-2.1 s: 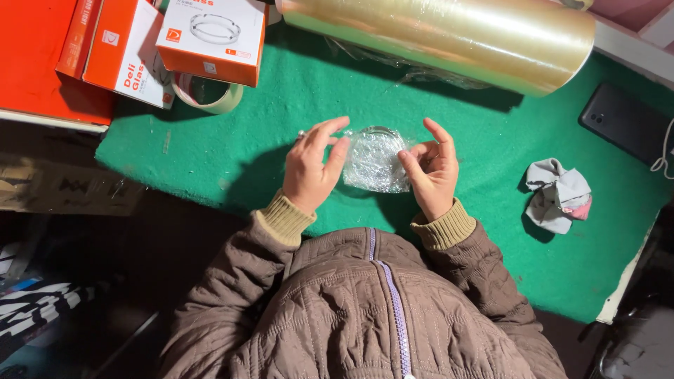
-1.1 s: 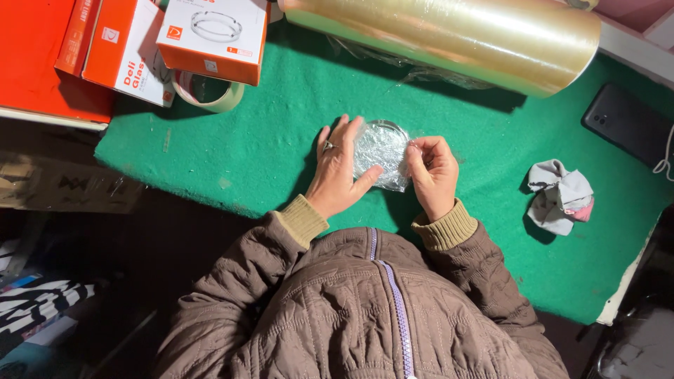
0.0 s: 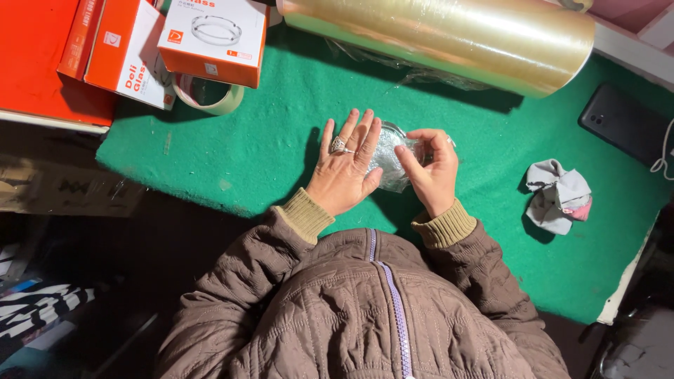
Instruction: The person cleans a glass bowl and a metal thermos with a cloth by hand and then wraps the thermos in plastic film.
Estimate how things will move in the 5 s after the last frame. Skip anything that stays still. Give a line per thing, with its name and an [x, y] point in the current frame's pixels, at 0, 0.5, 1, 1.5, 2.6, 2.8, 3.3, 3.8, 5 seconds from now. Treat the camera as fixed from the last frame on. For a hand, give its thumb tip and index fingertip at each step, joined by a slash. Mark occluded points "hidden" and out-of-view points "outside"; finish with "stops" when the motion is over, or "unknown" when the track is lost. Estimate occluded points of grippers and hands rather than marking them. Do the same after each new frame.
left hand: [379, 172]/[375, 119] [379, 173]/[370, 119] [380, 172]/[385, 128] [403, 190]/[400, 125] [421, 227]/[445, 158] [425, 234]/[446, 157] [374, 167]/[387, 114] [345, 151]/[335, 116] [367, 180]/[390, 141]
right hand: [399, 148]/[412, 139] [412, 135]/[420, 147] [414, 135]/[419, 142] [414, 134]/[419, 139] [412, 140]/[424, 123] stops

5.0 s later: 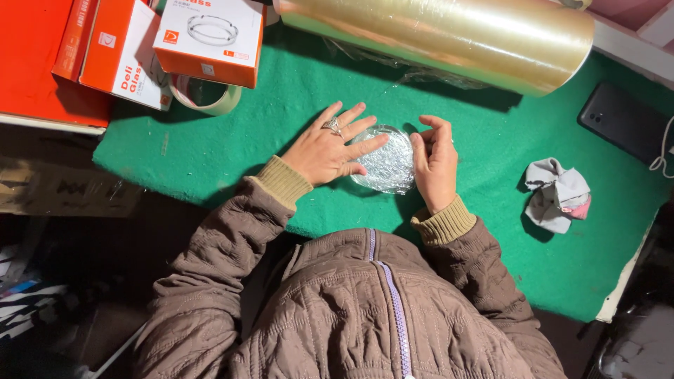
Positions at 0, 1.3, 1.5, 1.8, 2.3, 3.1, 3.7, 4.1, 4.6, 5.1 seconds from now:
clear glass bowl wrapped in plastic film: [381, 159] [385, 165] [392, 183] [375, 176] [377, 185] [378, 179] [386, 174] [380, 171] [375, 168] [371, 162]
left hand: [366, 179]/[389, 141] [385, 195]/[406, 124] [390, 221]/[405, 133] [371, 211]/[392, 132] [371, 216]/[400, 153] [388, 190]/[392, 158] [395, 203]/[395, 155] [388, 179]/[394, 162] [371, 139]/[370, 130] [343, 145]/[341, 96]
right hand: [414, 136]/[423, 120] [446, 135]/[453, 117] [477, 159]/[448, 100] [457, 158]/[404, 96] [398, 205]/[356, 128] [399, 170]/[406, 96] [420, 181]/[409, 94] [408, 195]/[410, 106] [427, 166]/[436, 93] [475, 147]/[449, 96]

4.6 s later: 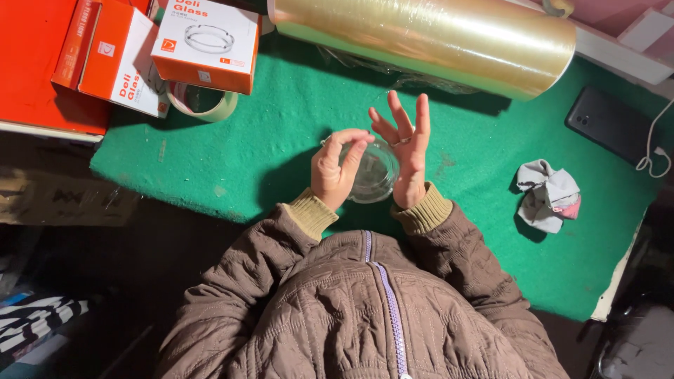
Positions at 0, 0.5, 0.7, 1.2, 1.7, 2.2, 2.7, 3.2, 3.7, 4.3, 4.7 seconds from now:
clear glass bowl wrapped in plastic film: [369, 172] [365, 166] [365, 166] [368, 166] [367, 164] [359, 154] [361, 163] [359, 156] [351, 156] [358, 162] [362, 166]
left hand: [364, 144]/[363, 135] [337, 149]/[334, 103] [348, 221]/[337, 114] [364, 204]/[356, 121] [379, 203]/[367, 125] [378, 174]/[343, 117] [382, 189]/[373, 133] [377, 193]/[348, 120] [377, 183]/[341, 128] [372, 169]/[356, 120] [380, 205]/[366, 132]
right hand: [419, 168]/[426, 98] [464, 149]/[439, 102] [377, 227]/[420, 134] [372, 204]/[416, 126] [372, 219]/[400, 118] [339, 195]/[382, 114] [323, 155]/[351, 78] [430, 117]/[427, 46] [332, 175]/[344, 96] [315, 190]/[337, 98] [337, 172]/[362, 81]

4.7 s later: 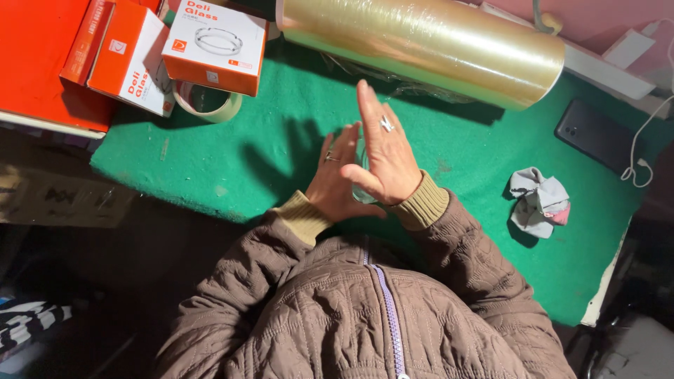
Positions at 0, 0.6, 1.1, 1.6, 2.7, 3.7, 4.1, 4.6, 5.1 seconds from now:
clear glass bowl wrapped in plastic film: [364, 171] [376, 185] [376, 188] [383, 168] [376, 193] [369, 175] [365, 181] [375, 184] [369, 186]
left hand: [380, 210]/[368, 138] [381, 213]/[361, 145] [368, 190]/[384, 160] [357, 194]/[355, 152] [368, 229]/[374, 155] [383, 201]/[347, 144] [374, 213]/[368, 154] [373, 205]/[371, 161] [368, 214]/[363, 157]
right hand: [342, 174]/[367, 88] [395, 174]/[391, 95] [399, 157]/[390, 97] [429, 136]/[425, 94] [420, 168]/[390, 107] [396, 178]/[398, 103] [347, 174]/[363, 108] [473, 180]/[450, 88] [380, 172]/[382, 118]

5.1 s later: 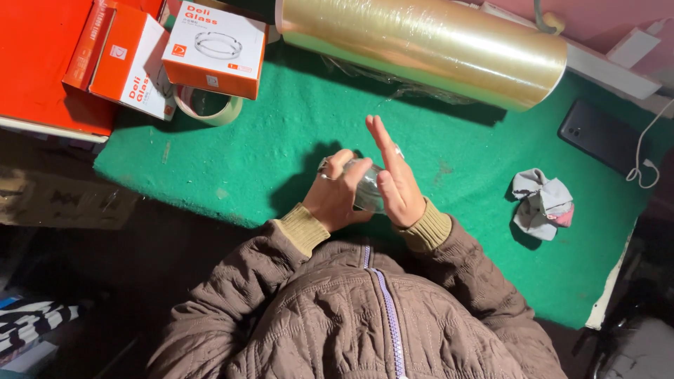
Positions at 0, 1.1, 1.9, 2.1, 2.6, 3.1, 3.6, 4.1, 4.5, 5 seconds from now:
clear glass bowl wrapped in plastic film: [369, 186] [367, 181] [373, 201] [378, 202] [349, 163] [365, 182] [380, 191] [385, 201] [389, 180] [365, 190]
left hand: [368, 215]/[363, 158] [384, 215]/[341, 141] [371, 225]/[373, 171] [362, 198]/[380, 167] [358, 200]/[327, 127] [369, 227]/[349, 138] [380, 225]/[380, 154] [363, 222]/[411, 195] [390, 237]/[349, 144] [368, 183]/[356, 146]
right hand: [378, 174]/[380, 118] [379, 194]/[405, 119] [342, 170]/[360, 108] [380, 134]/[383, 94] [397, 168]/[389, 138] [396, 194]/[376, 139] [428, 158]/[376, 136] [411, 141]/[353, 141] [438, 145]/[382, 120] [385, 190]/[378, 132]

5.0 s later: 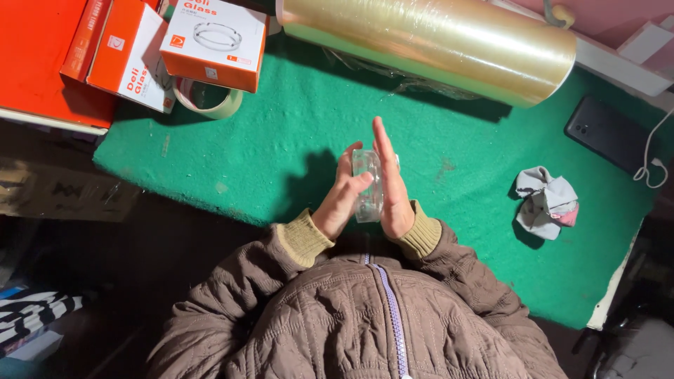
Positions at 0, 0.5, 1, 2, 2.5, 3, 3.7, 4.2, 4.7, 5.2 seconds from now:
clear glass bowl wrapped in plastic film: [368, 185] [367, 189] [385, 188] [367, 162] [370, 177] [358, 161] [361, 160] [363, 159] [361, 159] [355, 175]
left hand: [371, 178]/[359, 142] [375, 185]/[377, 149] [393, 212]/[386, 151] [391, 184]/[354, 123] [368, 223]/[358, 133] [372, 200]/[323, 128] [358, 201]/[312, 133] [364, 199]/[327, 128] [368, 195]/[343, 121] [329, 172]/[364, 145]
right hand: [388, 185]/[382, 127] [370, 215]/[371, 164] [417, 151]/[406, 112] [404, 147]/[355, 141] [416, 141]/[355, 149] [392, 152]/[378, 133] [403, 139]/[390, 129] [399, 139]/[383, 134] [418, 143]/[390, 134] [426, 180]/[415, 123]

